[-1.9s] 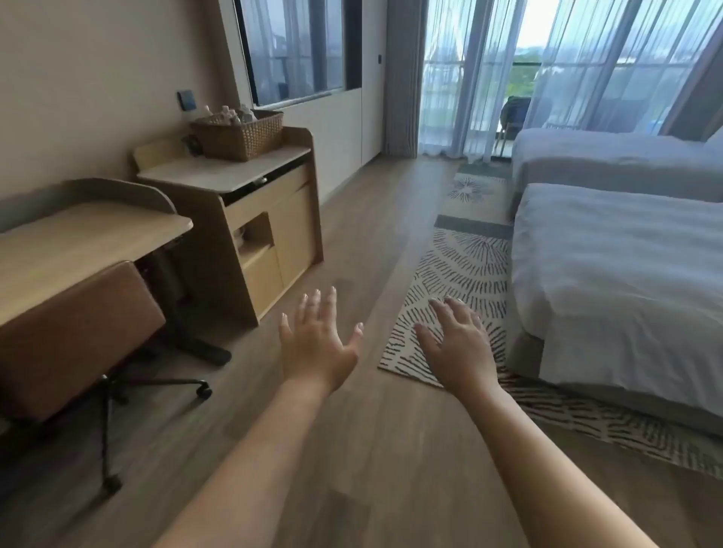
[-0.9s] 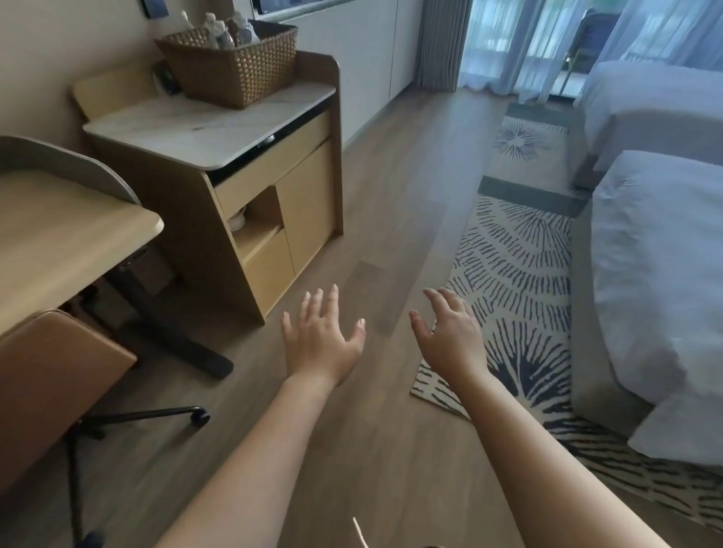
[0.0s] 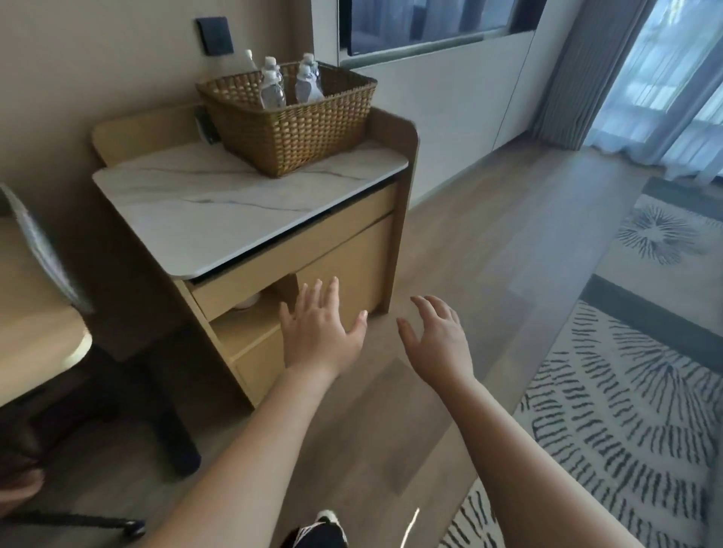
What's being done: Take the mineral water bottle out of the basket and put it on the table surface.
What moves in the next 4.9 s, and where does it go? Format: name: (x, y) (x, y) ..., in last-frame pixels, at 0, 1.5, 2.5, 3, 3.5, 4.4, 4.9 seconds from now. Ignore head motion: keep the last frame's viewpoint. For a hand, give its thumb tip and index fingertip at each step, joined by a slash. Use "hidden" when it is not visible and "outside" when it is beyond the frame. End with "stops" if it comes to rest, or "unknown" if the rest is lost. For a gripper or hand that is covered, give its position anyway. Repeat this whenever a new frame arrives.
clear water bottle with blue label: (272, 90) (282, 93) (257, 47) (156, 44) (133, 142) (132, 154) (132, 154)
clear water bottle with blue label: (307, 87) (313, 82) (290, 55) (206, 29) (162, 118) (159, 140) (159, 140)
white and blue paper neck tag: hidden (269, 91) (233, 31) (126, 19) (114, 132) (114, 148) (113, 157)
white and blue paper neck tag: hidden (315, 99) (297, 64) (221, 29) (169, 124) (171, 135) (171, 135)
left hand: (362, 310)/(332, 274) (284, 89)/(254, 71) (263, 41)/(241, 30) (173, 27)/(136, 22) (148, 130)/(116, 126) (145, 111)/(80, 96) (203, 73)/(172, 54)
right hand: (400, 317)/(412, 296) (304, 82)/(310, 64) (280, 52)/(277, 36) (193, 10)/outside (145, 116)/(148, 104) (144, 121)/(143, 99) (220, 73)/(222, 63)

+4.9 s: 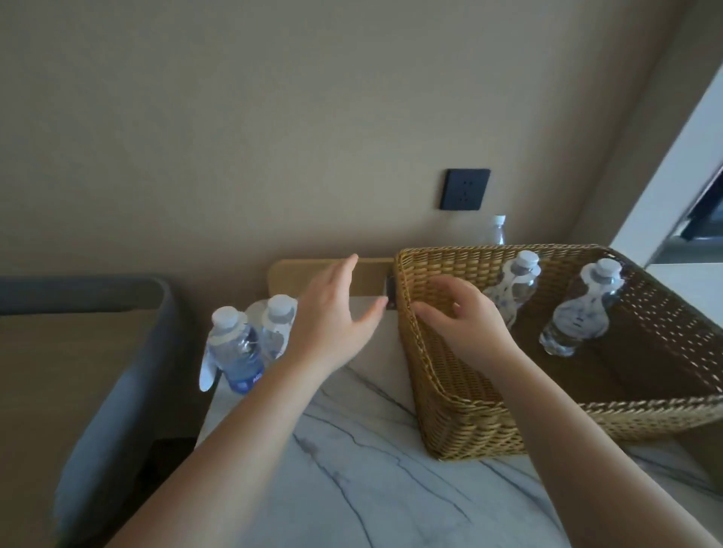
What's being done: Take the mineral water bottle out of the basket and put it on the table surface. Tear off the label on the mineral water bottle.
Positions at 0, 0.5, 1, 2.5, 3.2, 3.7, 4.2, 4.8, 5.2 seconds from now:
clear water bottle with blue label: (512, 289) (512, 289) (510, 300) (362, 270) (282, 435) (290, 439) (288, 449) stops
clear water bottle with blue label: (583, 307) (583, 307) (586, 307) (475, 248) (356, 424) (353, 435) (356, 441) (363, 439) (364, 453)
white and blue paper neck tag: (581, 313) (581, 313) (589, 314) (477, 244) (342, 435) (345, 455) (357, 460) (367, 470) (380, 457)
white and blue paper neck tag: (500, 296) (500, 296) (505, 278) (347, 227) (265, 412) (276, 421) (270, 466) stops
left hand: (382, 297)/(354, 254) (542, 285)/(504, 247) (545, 288)/(485, 253) (402, 235)/(350, 229) (316, 423)/(274, 404) (322, 430)/(277, 409) (315, 464)/(309, 444) (374, 484)/(336, 421) (368, 462)/(328, 406)
right hand: (414, 301)/(430, 272) (612, 293)/(621, 281) (570, 290)/(592, 271) (465, 230)/(471, 201) (331, 428)/(352, 385) (335, 457)/(343, 395) (354, 461)/(369, 383) (379, 451)/(375, 408) (385, 466)/(389, 454)

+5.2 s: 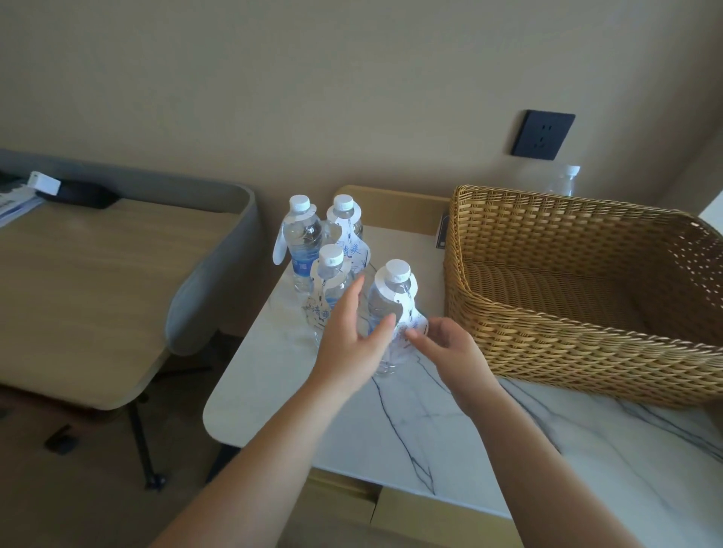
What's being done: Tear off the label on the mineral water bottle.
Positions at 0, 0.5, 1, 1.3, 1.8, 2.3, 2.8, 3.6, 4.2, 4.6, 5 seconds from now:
clear water bottle with blue label: (332, 292) (332, 292) (332, 292) (332, 292) (332, 292) (332, 292) (332, 292) (314, 292) (311, 295) (312, 297) (320, 295)
white and blue paper neck tag: (403, 327) (414, 292) (454, 375) (457, 414) (447, 397) (474, 403) (486, 432) stops
white and blue paper neck tag: (316, 303) (316, 303) (316, 303) (316, 303) (316, 303) (316, 303) (316, 303) (316, 304) (320, 305) (341, 278) (468, 392)
left hand: (393, 314)/(369, 273) (393, 317)/(383, 286) (402, 319)/(379, 289) (411, 315)/(385, 277) (408, 316)/(382, 277) (411, 316)/(383, 276) (346, 306)/(317, 267) (302, 297)/(316, 264) (308, 289)/(312, 262) (318, 290)/(316, 265) (339, 286)/(322, 263)
right hand: (406, 330)/(411, 328) (436, 287)/(431, 294) (474, 373)/(469, 376) (476, 404)/(484, 401) (452, 436)/(444, 414) (472, 437)/(467, 410) (373, 366)/(369, 329) (319, 312)/(335, 280) (328, 298)/(326, 297) (353, 272)/(348, 272) (482, 384)/(475, 378)

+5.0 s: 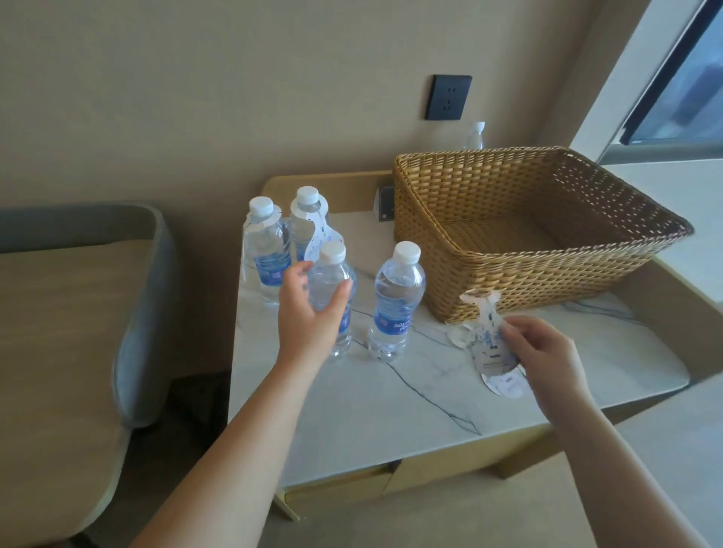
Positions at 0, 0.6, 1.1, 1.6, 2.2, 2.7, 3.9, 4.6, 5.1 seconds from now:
clear water bottle with blue label: (269, 249) (269, 249) (269, 249) (269, 249) (269, 249) (269, 249) (269, 249) (257, 269) (261, 264)
clear water bottle with blue label: (332, 297) (335, 297) (335, 298) (344, 293) (365, 274) stops
clear water bottle with blue label: (396, 301) (396, 301) (396, 301) (398, 298) (408, 275) stops
white and blue paper neck tag: (490, 338) (500, 358) (510, 368) stops
white and blue paper neck tag: (246, 247) (246, 247) (246, 247) (246, 247) (246, 247) (246, 247) (246, 247) (259, 242) (324, 257)
left hand: (347, 281)/(316, 264) (345, 284)/(315, 266) (349, 283)/(316, 264) (360, 314)/(339, 290) (379, 295)/(359, 274) (277, 312)/(264, 306) (218, 271)/(205, 238) (253, 245)/(250, 224) (263, 249)/(247, 228)
right hand: (502, 326)/(496, 323) (510, 348)/(505, 349) (442, 317)/(462, 294) (380, 323)/(405, 300) (393, 301)/(417, 280) (314, 329)/(314, 309) (273, 271)/(283, 265) (274, 227)/(270, 226) (344, 251)/(341, 250)

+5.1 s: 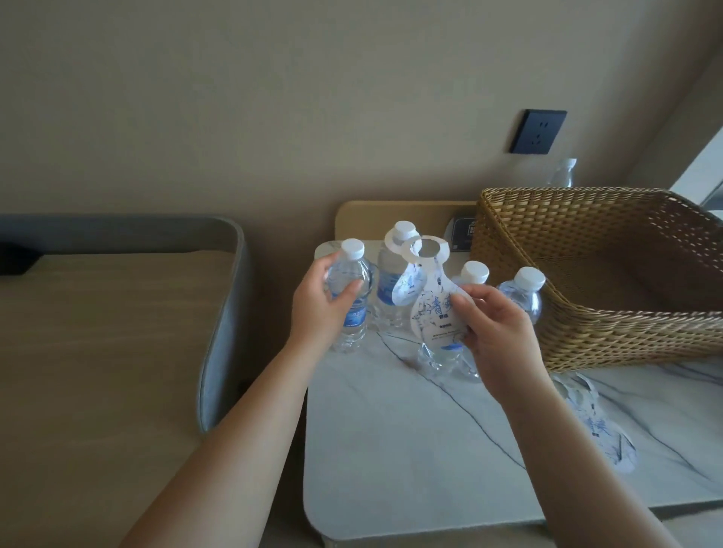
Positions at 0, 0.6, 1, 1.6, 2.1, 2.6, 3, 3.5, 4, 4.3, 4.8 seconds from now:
clear water bottle with blue label: (396, 273) (396, 273) (396, 273) (396, 273) (396, 273) (396, 273) (395, 277) (385, 329) (391, 354) (390, 355) (400, 356)
white and blue paper neck tag: (435, 302) (582, 411) (583, 419) (592, 420) (598, 430) stops
white and blue paper neck tag: (408, 279) (408, 279) (408, 279) (408, 279) (408, 279) (408, 279) (409, 283) (404, 337) (412, 371) (407, 364) (436, 338)
left hand: (357, 282)/(342, 258) (359, 282)/(341, 259) (359, 281)/(339, 259) (359, 278)/(338, 256) (359, 282)/(340, 260) (357, 278)/(340, 251) (357, 278)/(340, 251) (372, 313)/(365, 294) (399, 342)/(386, 311) (402, 345)/(386, 313) (411, 342)/(395, 313)
right hand: (453, 296)/(450, 295) (603, 410)/(599, 405) (608, 418)/(603, 419) (601, 414)/(609, 405) (468, 335)/(472, 321) (390, 244)/(396, 208) (394, 241)/(392, 227) (392, 289)/(387, 271) (406, 324)/(420, 287) (418, 369)/(420, 365) (459, 337)/(451, 333)

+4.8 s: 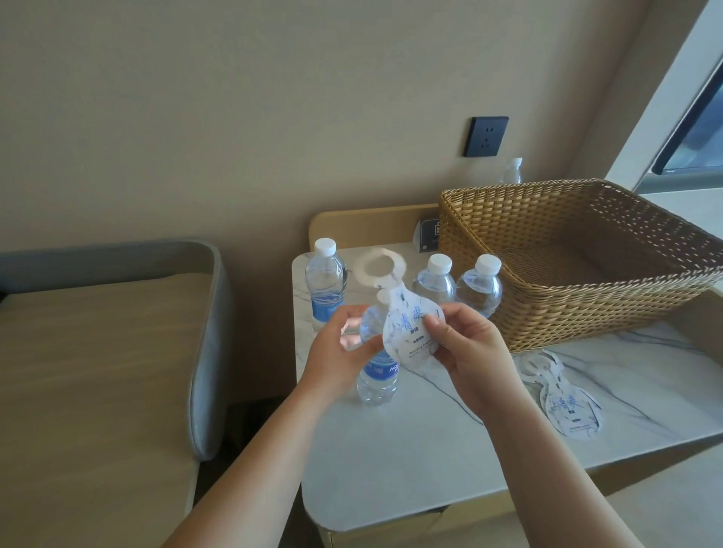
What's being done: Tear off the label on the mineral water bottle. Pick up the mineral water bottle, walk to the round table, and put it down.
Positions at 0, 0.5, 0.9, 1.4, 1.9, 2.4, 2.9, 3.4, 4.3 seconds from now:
clear water bottle with blue label: (381, 348) (411, 339) (411, 339) (414, 339) (410, 335) (410, 339) (406, 349) (423, 389) hidden
clear water bottle with blue label: (478, 295) (478, 295) (478, 295) (478, 295) (477, 308) (480, 318) (495, 358) (546, 456) hidden
white and blue paper neck tag: (404, 315) (553, 361) (599, 400) (595, 398) (595, 398) (595, 398) (595, 398) (595, 398) hidden
left hand: (389, 333)/(372, 308) (423, 326)/(401, 304) (427, 327)/(398, 302) (432, 327)/(402, 302) (447, 338)/(404, 296) (442, 345)/(407, 301) (435, 355)/(405, 312) (454, 411)/(431, 355) unknown
right hand: (429, 320)/(423, 318) (551, 371)/(547, 367) (592, 395)/(592, 396) (578, 381)/(589, 374) (453, 328)/(484, 291) (455, 319)/(487, 290) (466, 362)/(508, 328) (510, 439)/(579, 422) unknown

